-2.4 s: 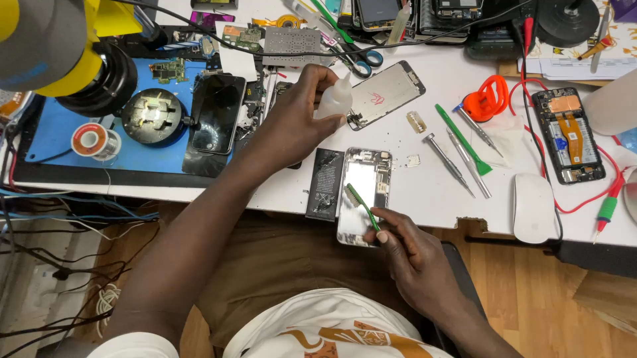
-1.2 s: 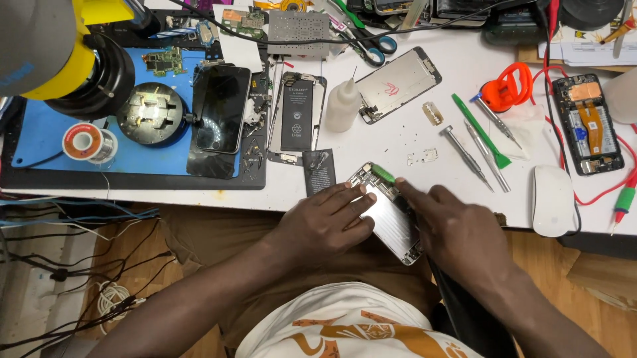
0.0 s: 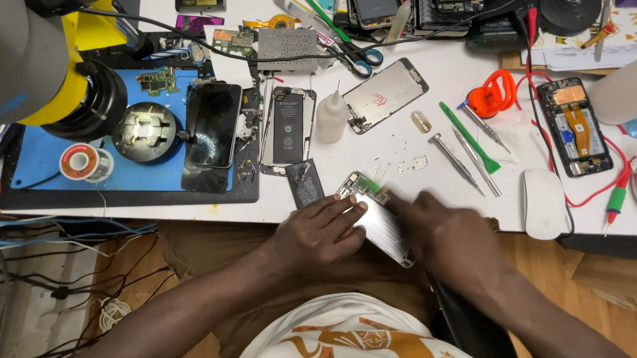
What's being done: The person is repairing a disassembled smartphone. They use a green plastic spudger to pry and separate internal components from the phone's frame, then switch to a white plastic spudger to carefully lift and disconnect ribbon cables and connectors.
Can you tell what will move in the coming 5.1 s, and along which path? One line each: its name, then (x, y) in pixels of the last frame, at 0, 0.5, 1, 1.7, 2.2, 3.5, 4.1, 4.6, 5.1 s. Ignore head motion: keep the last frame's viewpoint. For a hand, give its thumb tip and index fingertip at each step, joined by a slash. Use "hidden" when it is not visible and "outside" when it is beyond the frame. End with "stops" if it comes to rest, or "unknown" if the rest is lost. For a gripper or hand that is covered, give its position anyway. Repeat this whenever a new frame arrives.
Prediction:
opened smartphone chassis: (379, 219) (383, 219) (379, 219) (379, 220) (380, 219) (242, 225) (257, 303) (259, 297) (300, 204)
green toothbrush: (383, 195) (384, 179) (370, 203) (389, 203) (392, 178) (354, 202) (336, 215) (341, 229) (362, 204)
left hand: (363, 226)/(357, 232) (359, 221)/(358, 231) (359, 221)/(358, 233) (359, 227)/(356, 234) (360, 226)/(358, 233) (248, 248)/(249, 168) (342, 326)/(305, 223) (282, 272)/(294, 227) (393, 224)/(399, 206)
right hand: (417, 232)/(385, 189) (421, 203)/(387, 179) (408, 231)/(378, 209) (433, 241)/(394, 197) (422, 203)/(393, 179) (358, 239)/(358, 192) (364, 251)/(356, 205) (360, 265)/(354, 223) (374, 249)/(375, 209)

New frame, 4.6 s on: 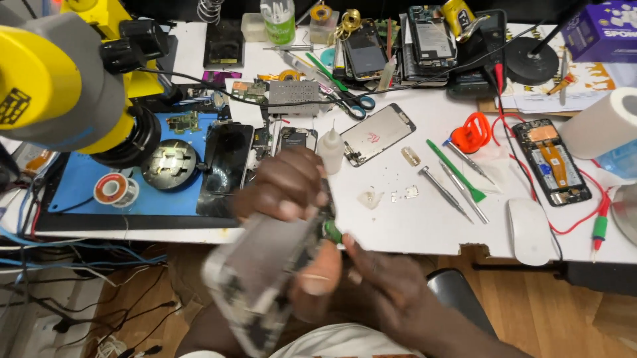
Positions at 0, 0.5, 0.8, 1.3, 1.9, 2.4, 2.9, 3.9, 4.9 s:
opened smartphone chassis: (271, 271) (305, 226) (314, 212) (312, 199) (314, 166) (302, 165) (338, 218) (339, 209) (356, 248)
green toothbrush: (340, 239) (359, 220) (372, 206) (362, 210) (345, 227) (340, 244) (418, 161) (435, 158) (375, 211)
left hand: (290, 241)/(300, 210) (389, 242)/(394, 225) (324, 217)/(327, 174) (336, 209)/(349, 186) (270, 167)/(340, 137) (258, 150)/(338, 129) (317, 175)/(364, 152) (350, 195)/(359, 161) (378, 212)/(390, 189)
right hand: (358, 273)/(351, 232) (371, 262)/(370, 223) (382, 248)/(377, 209) (374, 252)/(373, 212) (368, 259)/(353, 229) (376, 270)/(351, 240) (436, 182)/(419, 163) (422, 170)/(447, 165) (382, 204)/(417, 192)

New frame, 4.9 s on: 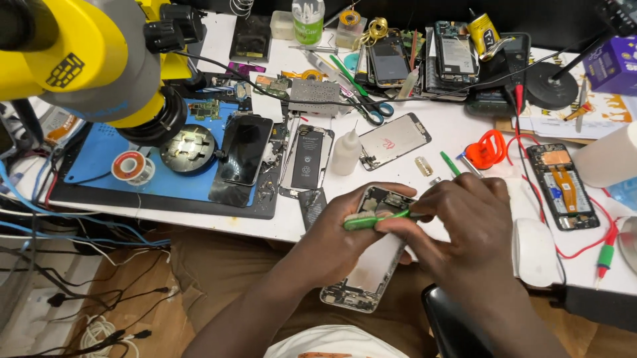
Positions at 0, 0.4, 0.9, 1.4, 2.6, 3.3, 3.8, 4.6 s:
opened smartphone chassis: (370, 251) (367, 269) (392, 240) (366, 221) (419, 182) (387, 191) (393, 202) (389, 218)
green toothbrush: (390, 217) (444, 165) (470, 181) (435, 180) (541, 176) (492, 179) (499, 180) (378, 223)
left hand: (395, 218)/(408, 197) (395, 227)/(418, 214) (386, 248)/(419, 189) (337, 221)/(394, 185) (387, 337)/(388, 350) (345, 333)/(351, 331) (391, 301)/(414, 269) (368, 227)/(391, 193)
right hand: (398, 212)/(434, 202) (440, 164)/(468, 170) (433, 183)/(439, 183) (423, 188)/(425, 173) (496, 191)/(497, 177) (459, 195)/(459, 179) (467, 199)/(464, 184) (383, 224)/(415, 216)

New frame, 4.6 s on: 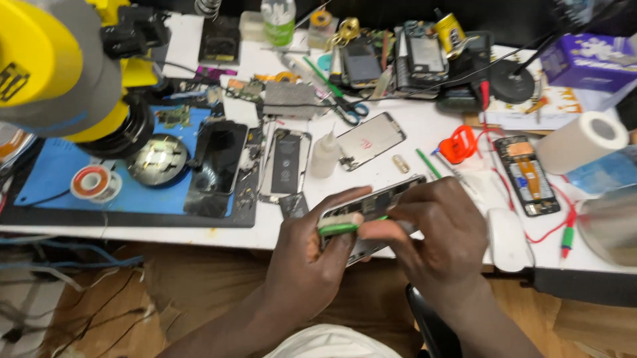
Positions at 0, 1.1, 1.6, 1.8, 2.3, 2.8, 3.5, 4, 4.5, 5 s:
opened smartphone chassis: (370, 219) (362, 214) (365, 219) (361, 214) (356, 206) (363, 215) (369, 224) (369, 229) (366, 215) (362, 223)
green toothbrush: (360, 225) (412, 199) (360, 214) (378, 209) (408, 177) (401, 186) (384, 213) (379, 216) (386, 206) (425, 191)
left hand: (350, 229)/(370, 194) (345, 211)/(357, 192) (350, 217)/(361, 193) (345, 219)/(359, 193) (344, 222)/(349, 188) (349, 230)/(358, 197) (353, 236)/(363, 201) (354, 235)/(365, 200) (349, 226)/(357, 193) (333, 203)/(346, 188)
right hand: (365, 226)/(396, 215) (406, 206)/(404, 205) (364, 217)/(393, 216) (375, 215)/(404, 206) (403, 190)/(429, 181) (401, 196)/(425, 183) (381, 219)/(408, 210) (386, 213)/(410, 203) (395, 201)/(420, 193) (442, 184)/(412, 171)

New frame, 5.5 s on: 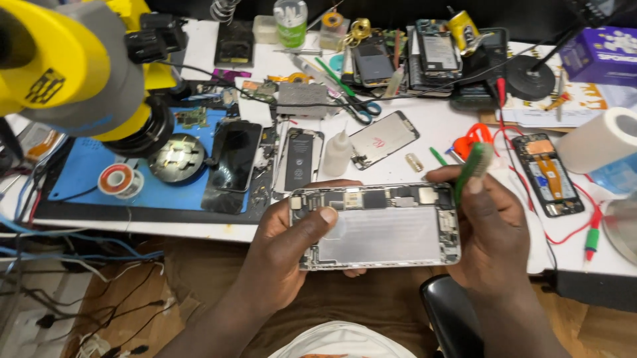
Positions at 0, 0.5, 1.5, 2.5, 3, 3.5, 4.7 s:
opened smartphone chassis: (375, 226) (376, 233) (360, 256) (360, 235) (363, 241) (367, 241) (364, 233)
green toothbrush: (465, 177) (465, 179) (401, 216) stops
flat silver pry tool: (480, 202) (480, 202) (480, 202) (387, 227) (387, 228) (389, 227) (394, 227)
left hand: (334, 210)/(342, 200) (331, 224)/(363, 190) (366, 224)/(369, 217) (354, 225)/(353, 195) (358, 230)/(356, 199) (361, 231)/(360, 198) (352, 227)/(348, 192)
right hand: (471, 179)/(437, 176) (477, 181)/(438, 185) (428, 203)/(432, 193) (394, 239)/(395, 225) (390, 240)/(390, 229) (393, 239)/(390, 227) (395, 236)/(393, 223)

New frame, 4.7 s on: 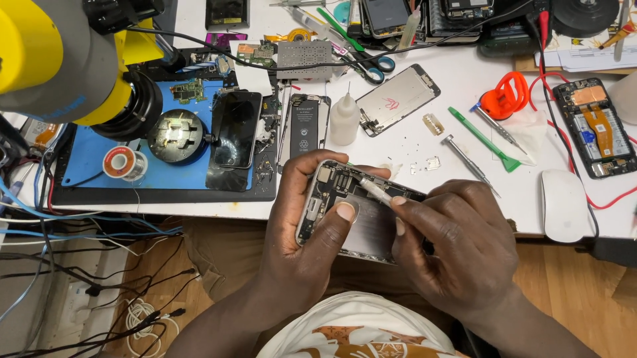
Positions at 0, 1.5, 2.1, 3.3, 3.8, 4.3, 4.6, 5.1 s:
opened smartphone chassis: (364, 214) (326, 189) (315, 191) (318, 191) (374, 182) (396, 261) (378, 253) (363, 248)
flat silver pry tool: (400, 206) (425, 198) (432, 194) (434, 194) (466, 137) (427, 171) (446, 192) (400, 216)
left hand: (349, 208)/(346, 166) (289, 187)/(276, 142) (280, 189)/(258, 144) (283, 192)/(256, 150) (339, 197)/(305, 155) (404, 229)/(412, 176) (376, 216)/(397, 189) (360, 212)/(376, 190)
right hand: (405, 213)/(401, 200) (428, 199)/(425, 187) (431, 191)/(431, 177) (430, 191)/(432, 178) (468, 173)/(479, 139) (439, 200)/(427, 181) (463, 209)/(467, 195) (427, 227)/(413, 217)

